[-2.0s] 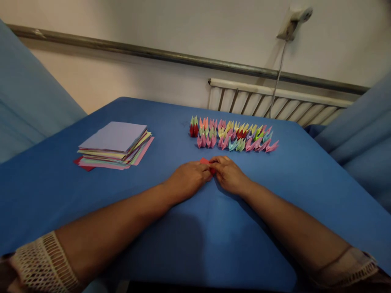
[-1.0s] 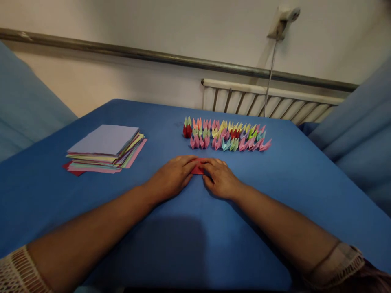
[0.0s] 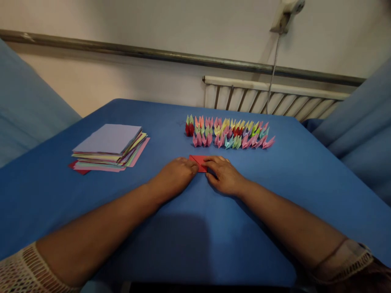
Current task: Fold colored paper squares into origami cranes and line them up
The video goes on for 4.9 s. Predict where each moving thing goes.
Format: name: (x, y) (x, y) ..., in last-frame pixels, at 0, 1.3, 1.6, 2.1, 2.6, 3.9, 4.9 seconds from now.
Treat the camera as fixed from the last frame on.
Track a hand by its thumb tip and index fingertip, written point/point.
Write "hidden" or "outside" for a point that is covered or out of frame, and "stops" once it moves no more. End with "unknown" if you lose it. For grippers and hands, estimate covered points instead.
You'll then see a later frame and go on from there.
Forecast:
left hand: (195, 172)/(197, 174) (196, 171)/(196, 172) (196, 171)/(198, 172) (192, 168)/(194, 168) (192, 176)/(199, 168) (193, 165)/(193, 166) (198, 163)/(198, 163)
right hand: (208, 175)/(201, 166) (201, 171)/(200, 171) (203, 170)/(201, 170) (203, 166)/(203, 167) (206, 170)/(202, 170) (204, 168)/(199, 166) (200, 164)/(202, 166)

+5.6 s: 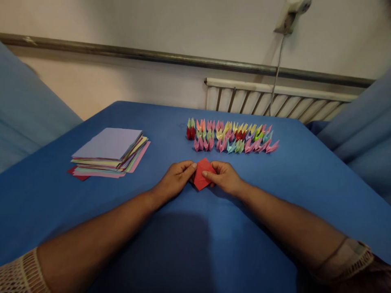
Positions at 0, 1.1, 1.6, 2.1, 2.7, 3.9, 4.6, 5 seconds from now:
red folded origami paper: (203, 173) (199, 165) (202, 171) (198, 164) (203, 170) (203, 168) (200, 163) (200, 162)
left hand: (201, 167)/(199, 175) (197, 162)/(200, 166) (206, 178)/(206, 171) (203, 171)/(202, 171) (200, 169)/(197, 168) (200, 170)/(202, 164) (196, 164)/(196, 156) (195, 163)/(195, 155)
right hand: (200, 173)/(205, 176) (206, 163)/(203, 171) (208, 162)/(207, 166) (202, 170)/(205, 171) (208, 162)/(210, 166) (209, 162)/(209, 168) (208, 167)/(205, 165) (207, 168)/(205, 165)

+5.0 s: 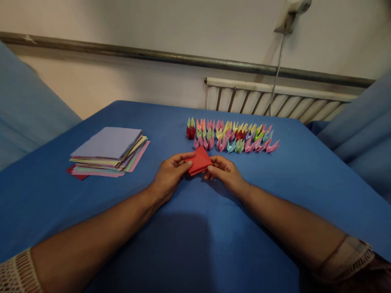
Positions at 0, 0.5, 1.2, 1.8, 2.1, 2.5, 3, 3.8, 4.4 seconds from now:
red folded origami paper: (200, 161) (201, 162) (203, 164) (200, 171) (200, 170) (200, 170) (199, 169) (203, 173) (203, 176)
left hand: (195, 162)/(195, 155) (198, 165)/(198, 156) (205, 176)/(200, 163) (197, 169)/(196, 168) (195, 167)/(194, 165) (191, 163)/(189, 159) (194, 165)/(194, 158) (197, 171)/(197, 159) (202, 172)/(198, 172)
right hand: (207, 167)/(205, 165) (205, 166)/(205, 167) (202, 168)/(204, 172) (206, 170)/(204, 166) (209, 171)/(203, 154) (209, 170)/(200, 162) (209, 169)/(202, 164) (205, 168)/(208, 156) (206, 168)/(207, 156)

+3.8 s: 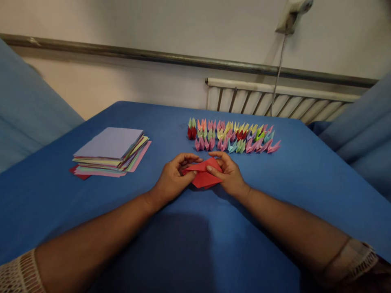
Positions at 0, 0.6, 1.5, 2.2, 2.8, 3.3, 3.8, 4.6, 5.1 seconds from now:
red folded origami paper: (204, 173) (204, 176) (198, 169) (201, 171) (199, 167) (196, 167) (198, 171) (205, 186) (191, 161)
left hand: (198, 172)/(199, 160) (203, 172)/(199, 172) (201, 167)/(202, 165) (208, 180)/(209, 175) (207, 173)/(201, 177) (203, 172)/(195, 185) (205, 176)/(208, 177) (210, 184)/(205, 186) (194, 161)/(191, 163)
right hand: (206, 168)/(209, 156) (207, 168)/(208, 156) (210, 162)/(208, 173) (211, 162)/(210, 172) (209, 174)/(213, 175) (206, 179)/(205, 181) (210, 164)/(211, 160) (203, 175)/(213, 181) (200, 175)/(205, 179)

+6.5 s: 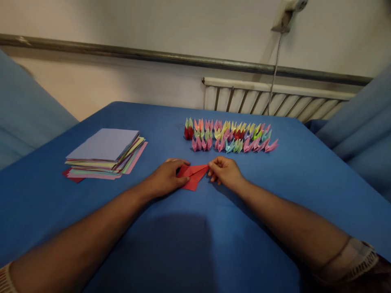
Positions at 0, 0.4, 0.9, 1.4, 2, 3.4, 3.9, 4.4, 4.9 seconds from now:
left hand: (190, 178)/(191, 169) (196, 177)/(201, 170) (201, 177)/(195, 175) (200, 178)/(196, 173) (197, 174)/(194, 178) (198, 173)/(194, 178) (198, 173)/(193, 178) (198, 174)/(193, 177) (197, 174)/(197, 172)
right hand: (207, 162)/(211, 167) (219, 166)/(215, 164) (212, 181)/(204, 172) (212, 180)/(205, 167) (212, 181)/(204, 172) (213, 180)/(204, 171) (213, 179)/(206, 169) (212, 182)/(203, 173) (212, 180)/(206, 168)

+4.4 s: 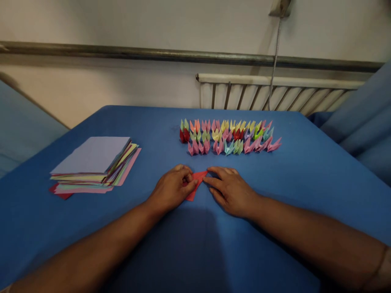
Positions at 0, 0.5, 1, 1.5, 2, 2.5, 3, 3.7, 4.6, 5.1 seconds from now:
red folded origami paper: (195, 182) (194, 183) (195, 184) (195, 183) (195, 184) (196, 183) (195, 182) (191, 187) (206, 177) (195, 177)
left hand: (196, 182)/(192, 185) (195, 182)/(195, 179) (197, 181)/(202, 178) (195, 182)/(199, 180) (192, 198)/(200, 185) (197, 200)/(198, 184) (193, 197)/(199, 185) (185, 195)/(195, 189) (196, 190)/(201, 186) (199, 189)/(195, 180)
right hand: (212, 190)/(202, 180) (211, 188)/(205, 174) (210, 188)/(204, 169) (209, 189)/(207, 167) (210, 187)/(209, 168) (214, 182)/(209, 169) (209, 185)/(204, 167) (198, 203)/(190, 186) (204, 180)/(203, 174) (198, 191)/(203, 183)

